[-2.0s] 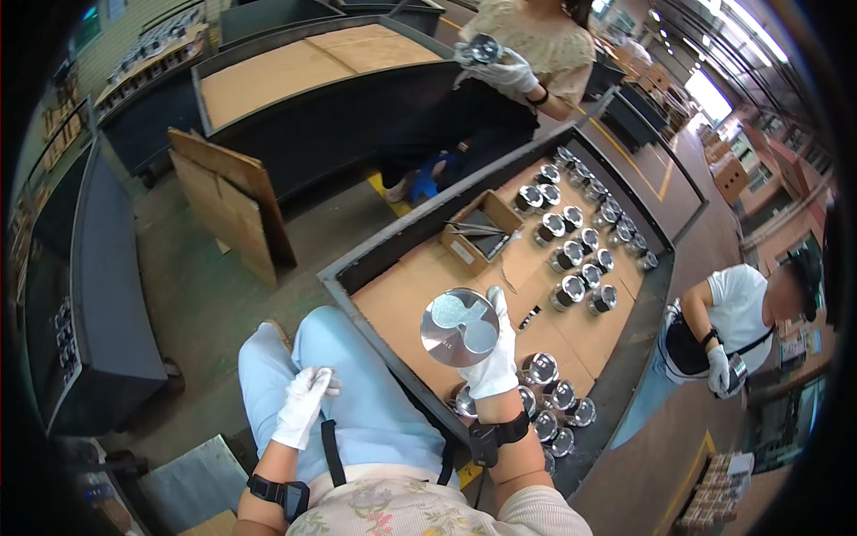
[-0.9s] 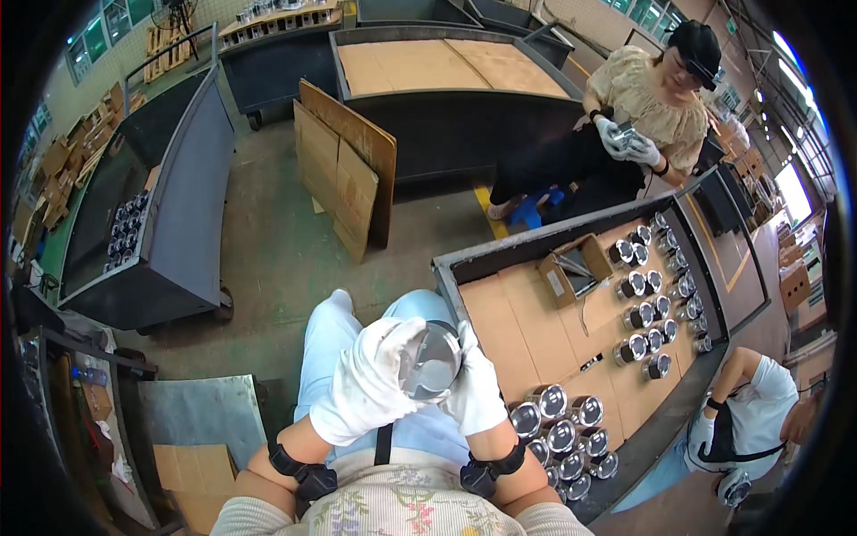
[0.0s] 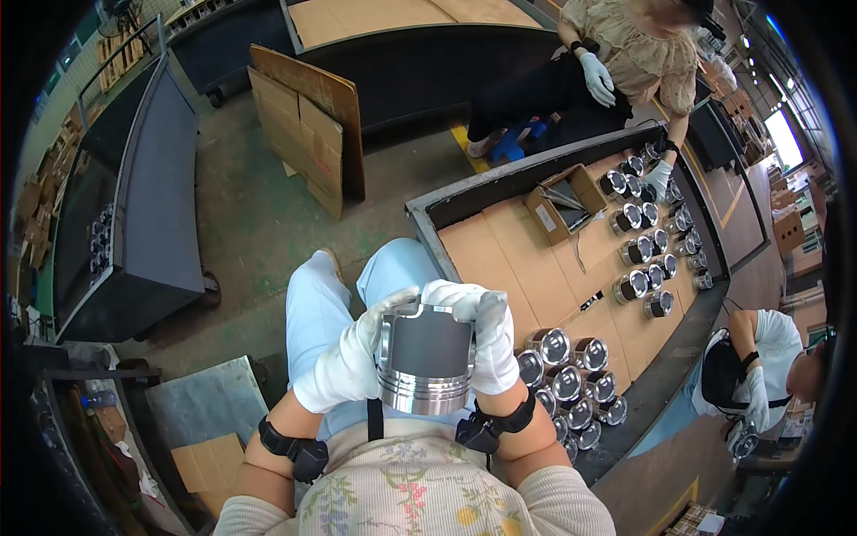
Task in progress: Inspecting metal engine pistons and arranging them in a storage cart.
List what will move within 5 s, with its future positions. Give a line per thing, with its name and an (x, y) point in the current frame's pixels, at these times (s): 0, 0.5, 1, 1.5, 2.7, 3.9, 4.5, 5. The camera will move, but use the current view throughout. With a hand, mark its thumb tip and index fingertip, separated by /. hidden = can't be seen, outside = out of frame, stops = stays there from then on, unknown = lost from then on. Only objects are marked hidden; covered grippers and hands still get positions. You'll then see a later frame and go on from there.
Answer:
metal piston with dark skirt: (424, 358) (406, 350) (396, 333) (411, 332) (408, 357) (526, 269) (480, 253) (478, 253)
left hand: (412, 377)/(401, 293) (411, 401)/(390, 314) (414, 379)/(396, 314) (405, 363)/(379, 263) (420, 389)/(386, 290) (436, 356)/(404, 244) (403, 335)/(380, 271) (402, 316)/(389, 276)
right hand: (489, 300)/(439, 327) (484, 298)/(421, 306) (470, 291)/(414, 266) (489, 281)/(396, 282) (494, 275)/(411, 275) (546, 284)/(534, 296) (477, 259)/(469, 271) (538, 336)/(549, 350)

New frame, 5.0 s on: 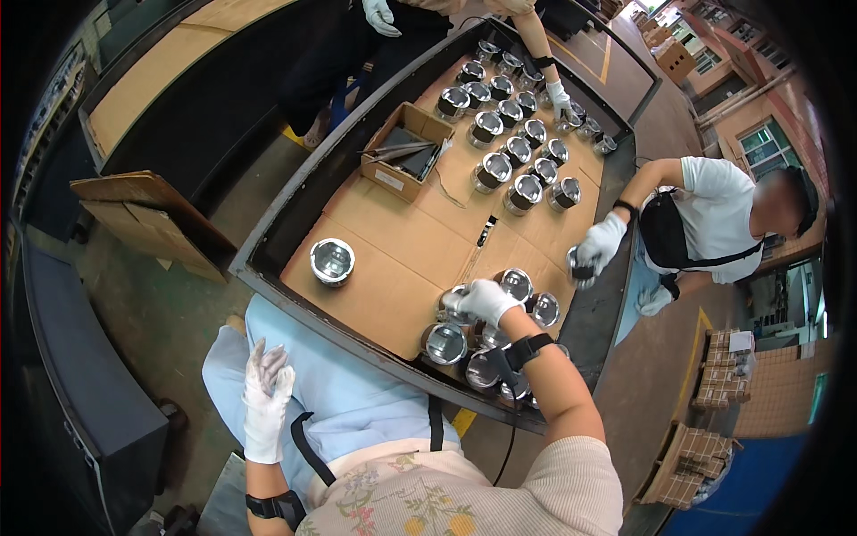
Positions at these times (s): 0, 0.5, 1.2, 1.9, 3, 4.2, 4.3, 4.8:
metal piston with dark skirt: (457, 303) (460, 274) (377, 319) (273, 386) (304, 386) (284, 407) (283, 403) (281, 393)
left hand: (290, 374)/(261, 340) (290, 380)/(266, 349) (297, 394)/(288, 359) (304, 422)/(197, 372) (345, 453)/(239, 368) (305, 442)/(241, 396) (306, 438)/(235, 380) (311, 432)/(182, 366)
right hand: (445, 302)/(467, 305) (460, 249)/(473, 265) (420, 233)/(371, 267) (331, 337)/(318, 352) (316, 310)/(288, 326) (301, 327)/(259, 330) (303, 327)/(258, 331) (301, 334)/(264, 342)

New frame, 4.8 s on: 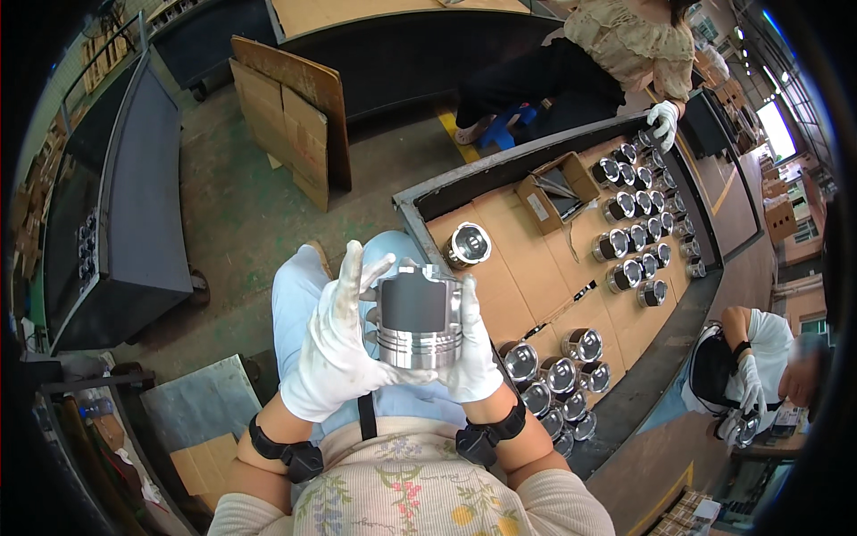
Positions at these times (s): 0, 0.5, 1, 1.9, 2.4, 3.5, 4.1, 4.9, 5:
metal piston with dark skirt: (419, 319) (428, 326) (423, 312) (453, 343) (528, 276) (502, 227) stops
metal piston with dark skirt: (520, 360) (520, 360) (520, 360) (520, 360) (520, 360) (520, 360) (547, 320) (435, 332) (420, 328)
left hand: (422, 367)/(355, 240) (417, 361)/(398, 283) (430, 376)/(389, 297) (447, 369)/(440, 280) (459, 370)/(448, 265) (414, 336)/(393, 279) (416, 343)/(402, 292) (406, 328)/(443, 311) (412, 334)/(405, 286)
right hand: (466, 279)/(413, 271) (466, 283)/(411, 286) (482, 268)/(414, 265) (532, 288)/(474, 292) (548, 286)/(538, 294) (518, 323)/(521, 345) (562, 294)/(554, 313) (482, 331)/(477, 329) (461, 332)/(462, 326)

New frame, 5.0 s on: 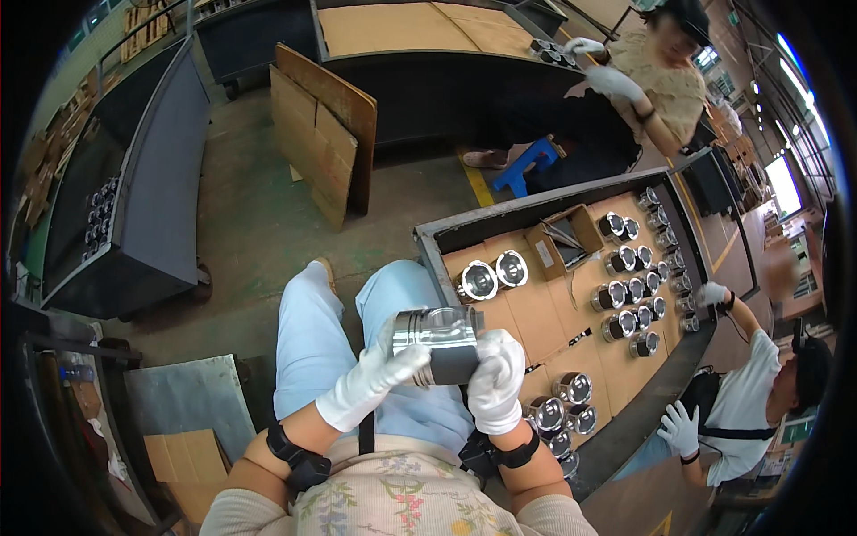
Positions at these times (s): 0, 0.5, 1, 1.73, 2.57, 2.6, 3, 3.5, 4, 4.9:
metal piston with dark skirt: (437, 346) (442, 348) (448, 349) (457, 368) (450, 346) (451, 347) (444, 336) (452, 342) (447, 330) (475, 365)
left hand: (424, 352)/(419, 310) (458, 399)/(394, 277) (462, 402)/(395, 276) (439, 403)/(420, 296) (441, 383)/(444, 326) (440, 382)/(445, 326) (445, 389)/(419, 272) (438, 378)/(431, 307) (427, 358)/(441, 319) (460, 404)/(464, 304)
right hand: (470, 355)/(470, 351) (465, 319)/(448, 308) (468, 324)/(447, 311) (512, 315)/(469, 330) (505, 313)/(455, 294) (503, 316)/(456, 291) (479, 312)/(454, 293) (498, 313)/(452, 306) (494, 309)/(439, 298) (517, 303)/(450, 315)

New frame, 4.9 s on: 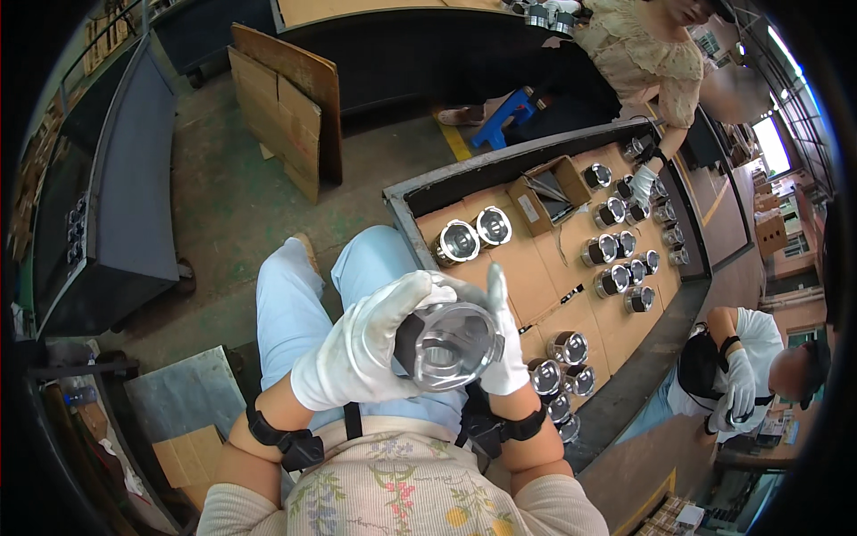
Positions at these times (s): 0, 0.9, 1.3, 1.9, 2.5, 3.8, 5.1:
metal piston with dark skirt: (447, 344) (487, 288) stops
metal piston with dark skirt: (569, 348) (569, 348) (569, 348) (554, 347) (557, 273) (404, 305) (424, 358)
left hand: (440, 384)/(427, 275) (422, 352)/(393, 248) (407, 324)/(377, 250) (409, 316)/(394, 261) (404, 318)/(392, 272) (431, 348)/(362, 240) (409, 380)/(406, 290)
right hand: (497, 266)/(425, 284) (487, 295)/(481, 308) (485, 294)/(474, 310) (549, 343)/(549, 343) (599, 248)/(573, 245) (446, 265)/(418, 256) (494, 294)/(454, 324)

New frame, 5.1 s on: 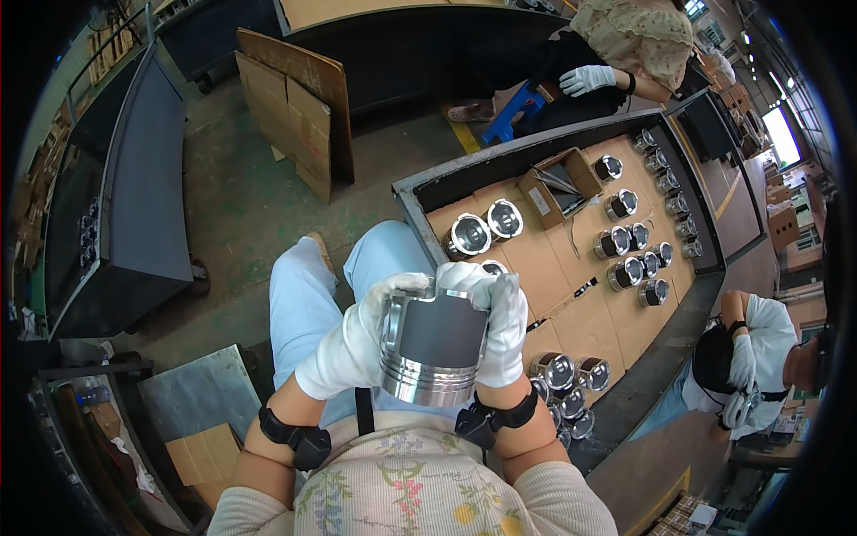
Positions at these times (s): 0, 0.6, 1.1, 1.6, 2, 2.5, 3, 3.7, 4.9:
metal piston with dark skirt: (431, 346) (419, 304) (439, 310) (431, 305) (436, 300) (426, 337) (466, 335) (534, 259) (526, 260)
left hand: (419, 371)/(415, 279) (420, 338)/(417, 270) (424, 349)/(401, 246) (424, 331)/(423, 279) (433, 361)/(405, 255) (430, 369)/(409, 269) (446, 380)/(452, 278) (420, 344)/(401, 260) (408, 318)/(398, 276)
right hand: (502, 280)/(462, 312) (469, 273)/(435, 241) (505, 268)/(420, 253) (480, 266)/(431, 262) (492, 256)/(419, 252) (499, 245)/(411, 249) (469, 337)/(457, 323) (533, 265)/(529, 277) (555, 347)/(558, 354)

